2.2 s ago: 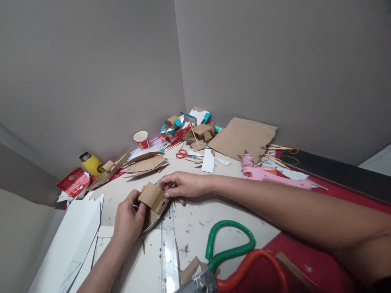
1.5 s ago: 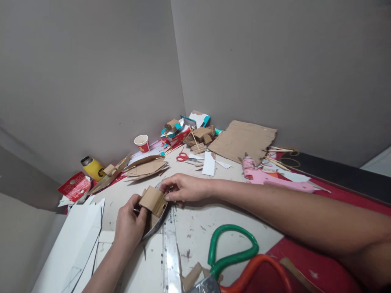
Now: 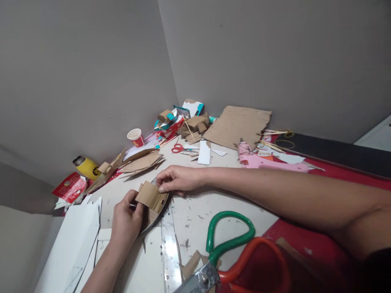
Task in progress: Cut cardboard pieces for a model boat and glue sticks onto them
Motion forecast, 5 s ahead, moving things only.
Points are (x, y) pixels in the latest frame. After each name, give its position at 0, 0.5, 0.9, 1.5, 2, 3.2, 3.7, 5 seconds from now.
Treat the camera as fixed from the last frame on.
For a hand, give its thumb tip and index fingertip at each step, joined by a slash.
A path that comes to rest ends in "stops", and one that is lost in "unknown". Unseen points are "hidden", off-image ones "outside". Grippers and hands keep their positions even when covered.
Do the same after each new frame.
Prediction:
left hand: (141, 203)/(142, 203) (141, 203)/(141, 183) (139, 204)/(144, 184) (137, 206)/(144, 185) (137, 204)/(142, 185) (138, 201)/(140, 183) (138, 200)/(141, 191) (136, 198)/(138, 191)
right hand: (160, 192)/(162, 193) (158, 190)/(150, 184) (161, 191)/(155, 189) (160, 193)/(149, 184) (160, 192)/(151, 187) (160, 193)/(143, 178) (159, 193)/(144, 180) (156, 175)/(150, 173)

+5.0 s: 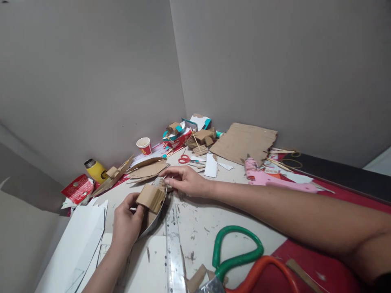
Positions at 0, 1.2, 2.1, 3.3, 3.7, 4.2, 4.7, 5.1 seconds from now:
folded brown cardboard strip: (152, 198) (161, 197) (139, 192) (146, 179) (145, 186) (140, 184) (144, 189) (148, 190)
left hand: (143, 203)/(145, 197) (142, 202)/(142, 193) (135, 195)/(137, 196) (140, 203)/(130, 185) (144, 200)/(144, 198) (154, 211)/(150, 211) (155, 212)/(147, 218) (155, 213)/(143, 216)
right hand: (165, 182)/(159, 180) (160, 192)/(164, 195) (159, 205)/(158, 205) (157, 176)/(160, 184) (155, 189)/(155, 193) (156, 201)/(161, 200) (157, 205)/(164, 203) (156, 214)/(155, 200)

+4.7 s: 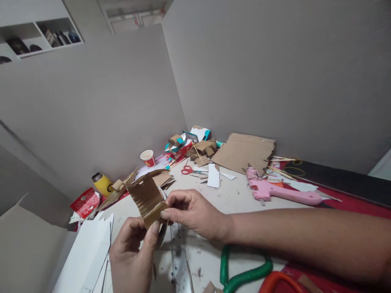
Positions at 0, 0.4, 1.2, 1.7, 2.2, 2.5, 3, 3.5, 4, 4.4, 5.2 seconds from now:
folded brown cardboard strip: (148, 201) (153, 202) (151, 203) (150, 214) (148, 214) (117, 198) outside (150, 288) (115, 269) outside outside
large scissors with green and orange handles: (246, 275) (246, 275) (246, 275) (246, 275) (246, 275) (246, 275) (246, 275) (246, 275) outside outside (226, 273)
left hand: (159, 223)/(152, 230) (159, 224)/(148, 227) (162, 220)/(164, 219) (157, 229)/(164, 217) (153, 225)/(158, 215) (135, 216)/(141, 211) outside outside/(156, 285) (121, 289)/(131, 275) outside/(127, 287) outside
right hand: (161, 216)/(168, 215) (160, 225)/(159, 212) (161, 220)/(163, 226) (158, 230)/(161, 236) (153, 231)/(162, 229) (130, 226)/(145, 218) outside outside/(169, 241) outside/(253, 273) outside outside/(181, 288)

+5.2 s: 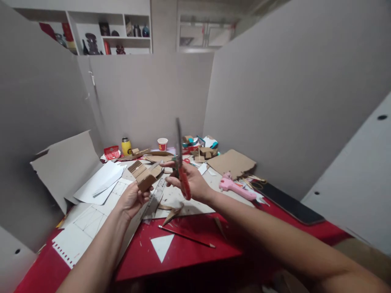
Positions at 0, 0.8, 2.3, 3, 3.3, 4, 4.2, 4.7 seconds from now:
folded brown cardboard strip: (144, 174) (159, 169) (153, 175) (156, 172) (146, 172) (138, 162) (153, 163) (156, 172)
large scissors with green and orange handles: (181, 165) (170, 163) (171, 162) (162, 175) (168, 168) (183, 162) (183, 152) (174, 166)
left hand: (151, 184)/(150, 182) (158, 181)/(157, 182) (152, 180)/(145, 174) (156, 184)/(154, 180) (147, 177)/(146, 177) (141, 165)/(136, 163) (152, 170)/(149, 168) (157, 179)/(156, 180)
right hand: (165, 181)/(163, 169) (161, 179)/(166, 175) (162, 175)/(166, 173) (158, 188)/(163, 186) (162, 182)/(168, 180) (169, 175)/(173, 179) (162, 169)/(166, 166) (164, 175)/(166, 176)

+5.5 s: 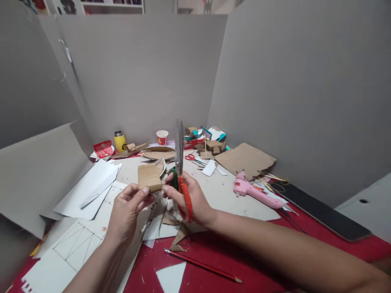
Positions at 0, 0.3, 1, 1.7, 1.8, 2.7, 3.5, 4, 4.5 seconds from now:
folded brown cardboard strip: (150, 177) (106, 167) (139, 175) (148, 179) (150, 181) (148, 177) (111, 178) (108, 170) (116, 171)
large scissors with green and orange handles: (180, 175) (168, 190) (210, 222) (210, 222) (210, 222) (210, 222) (180, 206) (171, 201) (168, 208)
left hand: (148, 186)/(144, 191) (103, 174)/(103, 173) (138, 188)/(138, 189) (136, 184)/(144, 196) (143, 188)/(146, 203) (152, 192)/(152, 193) (124, 185)/(123, 184) (118, 181)/(117, 174) (127, 182)/(126, 173)
right hand: (164, 187)/(168, 183) (171, 200)/(175, 194) (145, 183)/(154, 205) (152, 189)/(165, 217) (153, 189)/(168, 219) (153, 187)/(166, 207) unknown

